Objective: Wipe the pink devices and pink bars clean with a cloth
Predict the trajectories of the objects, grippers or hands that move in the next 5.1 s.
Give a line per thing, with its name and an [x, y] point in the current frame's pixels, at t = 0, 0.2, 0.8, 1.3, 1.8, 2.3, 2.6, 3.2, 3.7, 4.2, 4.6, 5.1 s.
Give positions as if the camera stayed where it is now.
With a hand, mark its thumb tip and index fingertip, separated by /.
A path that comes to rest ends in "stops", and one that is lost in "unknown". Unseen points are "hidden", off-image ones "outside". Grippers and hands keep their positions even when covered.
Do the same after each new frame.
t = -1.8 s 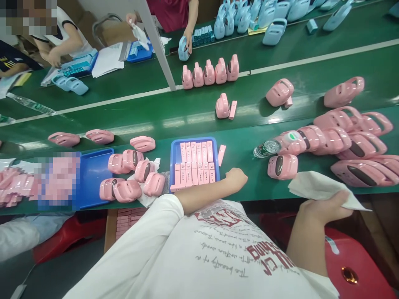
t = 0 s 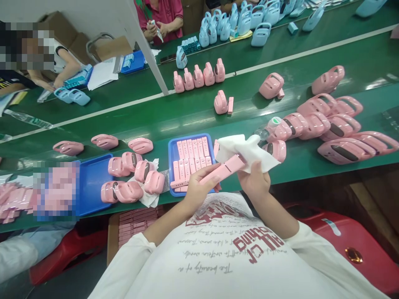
white cloth: [246, 152] [254, 149] [279, 166] [247, 171] [250, 163] [296, 213] [245, 183] [245, 180] [284, 220] [281, 208] [276, 193] [252, 173]
pink bar: [223, 170] [222, 167] [221, 168] [220, 169] [214, 170] [212, 165] [219, 166] [219, 162] [226, 164] [223, 160] [219, 156] [213, 148]
left hand: [220, 176]/[220, 164] [221, 173]/[219, 161] [228, 172]/[228, 174] [217, 173]/[218, 165] [212, 175]/[212, 167] [202, 166]/[207, 162] [208, 166]/[212, 163] [213, 161]/[219, 164] [221, 170]/[225, 168] [233, 171]/[236, 170] [234, 174]/[236, 176] [210, 155]/[206, 144]
right hand: [257, 158]/[243, 145] [275, 148]/[268, 140] [307, 164]/[296, 161] [243, 164]/[238, 154] [259, 157]/[256, 162] [277, 194]/[285, 191] [244, 177]/[237, 164] [246, 165]/[246, 175] [287, 214]/[283, 213] [276, 203]/[277, 201] [279, 191]/[274, 185] [266, 168]/[259, 165]

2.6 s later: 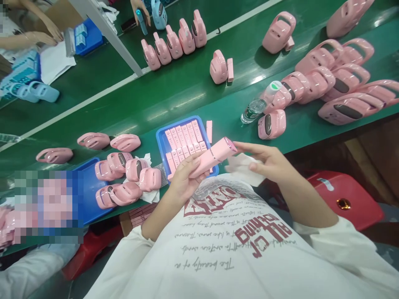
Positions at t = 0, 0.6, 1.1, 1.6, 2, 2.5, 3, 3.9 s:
white cloth: [244, 169] [245, 166] [284, 190] [281, 180] [276, 168] [250, 152] [250, 127] [241, 124]
pink bar: [213, 157] [213, 151] [221, 147] [217, 145] [212, 143] [203, 137] [208, 148] [212, 148]
left hand: [201, 159]/[205, 153] [205, 151]/[214, 152] [217, 155]/[221, 151] [229, 153]/[232, 151] [231, 156]/[233, 158] [201, 147]/[194, 134] [197, 139]/[215, 150] [200, 138]/[218, 151]
right hand: [243, 165]/[233, 149] [243, 150]/[244, 159] [286, 184]/[282, 184] [276, 176]/[276, 174] [279, 166]/[273, 160] [264, 145]/[256, 143] [254, 124]/[245, 112] [243, 128]/[235, 120]

